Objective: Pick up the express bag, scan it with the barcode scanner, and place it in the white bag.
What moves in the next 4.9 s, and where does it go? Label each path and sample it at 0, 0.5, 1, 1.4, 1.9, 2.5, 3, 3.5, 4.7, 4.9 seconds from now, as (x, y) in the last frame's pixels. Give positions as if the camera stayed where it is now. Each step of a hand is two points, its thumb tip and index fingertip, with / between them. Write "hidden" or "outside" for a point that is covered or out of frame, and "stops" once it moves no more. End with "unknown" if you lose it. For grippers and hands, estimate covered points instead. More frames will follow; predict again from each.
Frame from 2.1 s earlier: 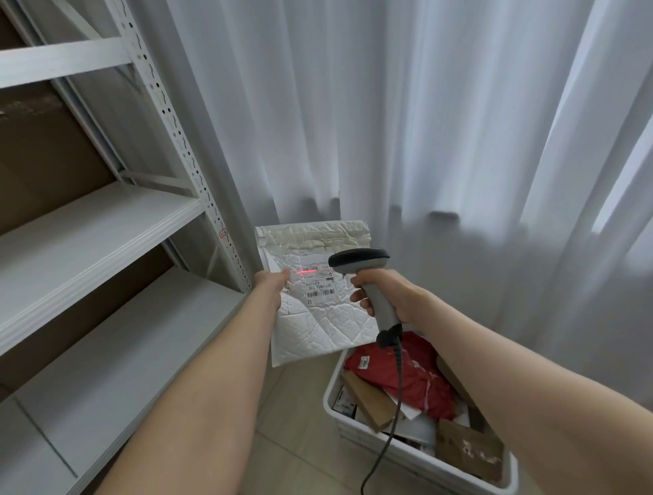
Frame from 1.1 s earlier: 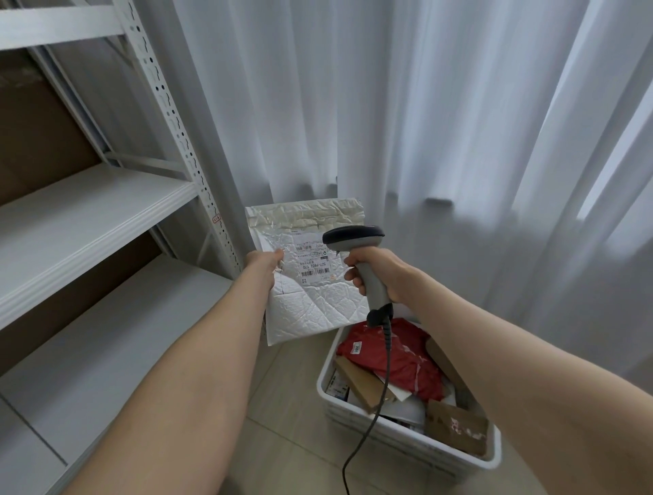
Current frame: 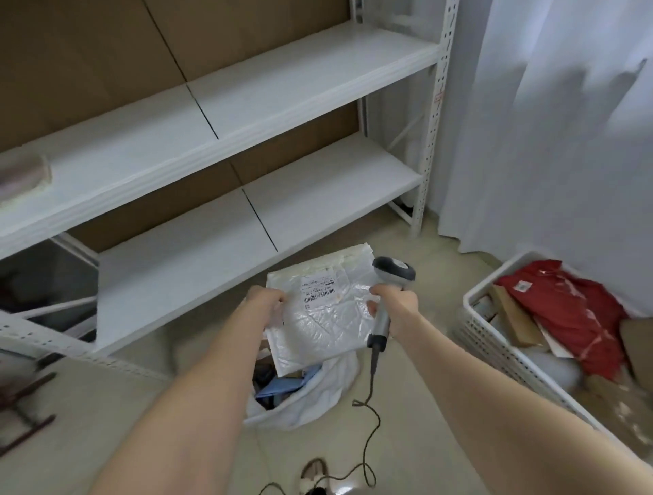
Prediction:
barcode scanner: (388, 296) (308, 315) (294, 349) (286, 362) (312, 356) (294, 321) (300, 311) (291, 323) (298, 346) (280, 329)
white padded express bag: (322, 308) (227, 294) (226, 322) (221, 319) stops
large white sack: (306, 393) (306, 393) (306, 393) (299, 381) (294, 375) (284, 356) (283, 348) (276, 352) (261, 351) (258, 345)
left hand: (287, 302)/(273, 297) (244, 326)/(242, 318) (235, 352)/(232, 353) (222, 361)/(219, 360) (233, 350)/(229, 349) (197, 318)/(199, 308) (180, 314)/(178, 304) (189, 315)/(187, 307) (191, 383)/(194, 382) (232, 368)/(238, 363)
right hand: (369, 293)/(380, 291) (297, 318)/(298, 317) (283, 350)/(289, 350) (274, 355)/(285, 363) (300, 353)/(309, 355) (288, 318)/(291, 320) (289, 312)/(300, 314) (281, 324)/(290, 327) (295, 356)/(308, 356) (277, 335)/(285, 338)

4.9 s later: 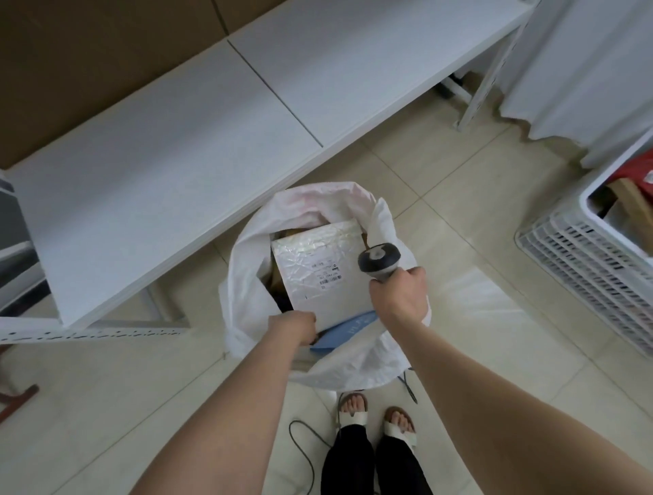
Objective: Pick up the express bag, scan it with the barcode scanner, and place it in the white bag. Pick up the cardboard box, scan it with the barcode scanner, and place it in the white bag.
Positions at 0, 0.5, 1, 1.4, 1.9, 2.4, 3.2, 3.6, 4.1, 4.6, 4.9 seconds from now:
barcode scanner: (382, 269) (389, 295) (557, 255) outside outside outside outside outside outside outside outside
large white sack: (321, 288) outside stops
flat cardboard box with blue-marked label: (635, 209) (635, 209) (635, 209) (635, 209) (635, 209) (635, 209) (638, 223) outside outside outside outside
left hand: (309, 332)/(310, 321) (321, 297)/(318, 288) (403, 218)/(401, 213) outside outside outside outside/(649, 215) outside outside outside outside
right hand: (381, 282)/(389, 282) (381, 301)/(383, 305) (510, 259)/(531, 259) outside outside outside outside outside outside outside outside

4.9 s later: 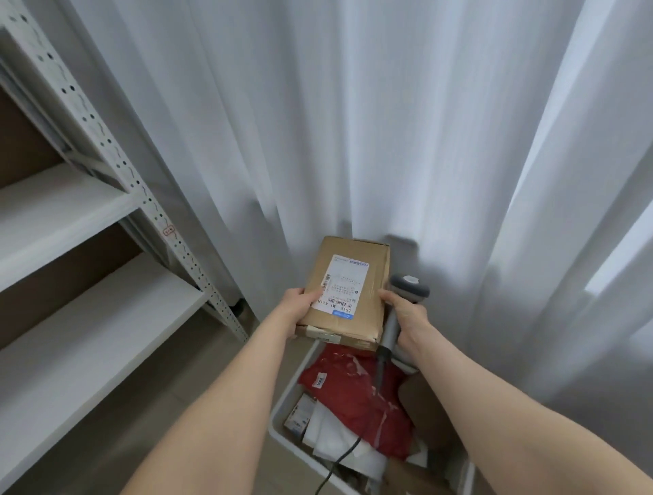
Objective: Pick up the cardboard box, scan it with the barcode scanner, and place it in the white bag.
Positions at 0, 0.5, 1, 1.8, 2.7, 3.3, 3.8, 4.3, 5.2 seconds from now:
barcode scanner: (399, 308) (404, 292) (379, 297) (378, 307) (375, 302) (364, 300) (293, 347) outside outside
flat cardboard box with blue-marked label: (347, 290) (345, 281) (336, 282) (324, 331) (317, 305) (310, 308) (212, 346) outside outside
left hand: (322, 289)/(319, 297) (318, 273)/(311, 276) (313, 290)/(307, 293) (319, 274)/(316, 245) (291, 312)/(288, 298) (282, 313)/(282, 299) (182, 351)/(194, 349) outside outside
right hand: (372, 295)/(381, 297) (381, 287)/(387, 282) (355, 301)/(358, 290) (351, 304)/(356, 301) (352, 296)/(352, 299) (339, 299)/(339, 301) (260, 339)/(277, 345) outside outside

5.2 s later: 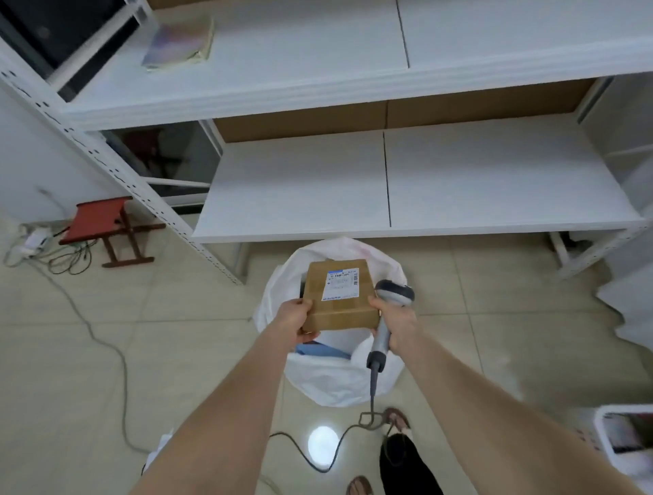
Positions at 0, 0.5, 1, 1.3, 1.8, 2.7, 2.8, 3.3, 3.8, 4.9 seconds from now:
barcode scanner: (387, 317) (359, 304) (339, 323) (356, 312) (508, 395) outside outside outside outside hidden
flat cardboard box with blue-marked label: (340, 294) (326, 304) (316, 313) (316, 307) (317, 293) stops
left hand: (311, 303)/(313, 304) (305, 305)/(299, 298) (299, 317)/(300, 317) (315, 295)/(319, 293) (459, 333)/(466, 328) outside outside outside outside unknown
right hand: (363, 299)/(373, 305) (344, 307)/(349, 306) (327, 327)/(329, 322) (343, 312)/(346, 309) (494, 375)/(501, 381) outside outside outside outside unknown

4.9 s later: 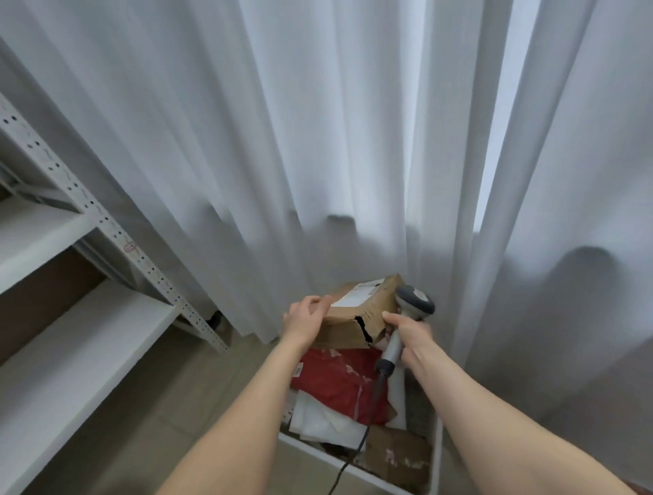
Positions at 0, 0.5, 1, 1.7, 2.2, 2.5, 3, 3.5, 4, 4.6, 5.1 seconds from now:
barcode scanner: (403, 325) (367, 309) (365, 304) (340, 308) (338, 308) (343, 304) (318, 329) (162, 440) outside outside outside
creased cardboard box with torn corner: (357, 309) (302, 318) (304, 307) (294, 310) (289, 317) (292, 314) (239, 322) (29, 483) outside outside outside
left hand: (328, 297)/(321, 299) (269, 331)/(269, 354) (279, 334)/(258, 326) (274, 338)/(248, 327) (272, 346)/(246, 334) (276, 340)/(250, 334) (214, 342)/(217, 358) outside outside outside outside
right hand: (377, 320)/(384, 318) (343, 317)/(344, 303) (345, 316)/(345, 305) (317, 306)/(318, 309) (316, 306)/(315, 306) (318, 300)/(320, 301) (283, 316)/(306, 319) (114, 461)/(145, 439) outside outside outside

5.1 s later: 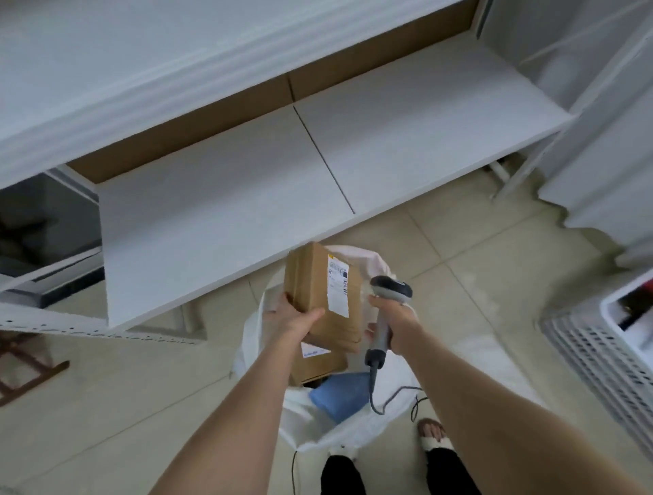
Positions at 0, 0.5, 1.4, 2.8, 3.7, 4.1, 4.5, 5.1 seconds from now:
barcode scanner: (386, 312) (374, 337) (505, 356) outside outside outside hidden hidden
creased cardboard box with torn corner: (324, 296) (346, 333) (375, 361) hidden hidden hidden hidden hidden
left hand: (325, 307)/(292, 295) (332, 346)/(330, 335) (426, 305)/(431, 300) outside outside outside outside unknown
right hand: (366, 302)/(374, 307) (356, 325)/(362, 329) (486, 343)/(490, 343) outside outside outside unknown

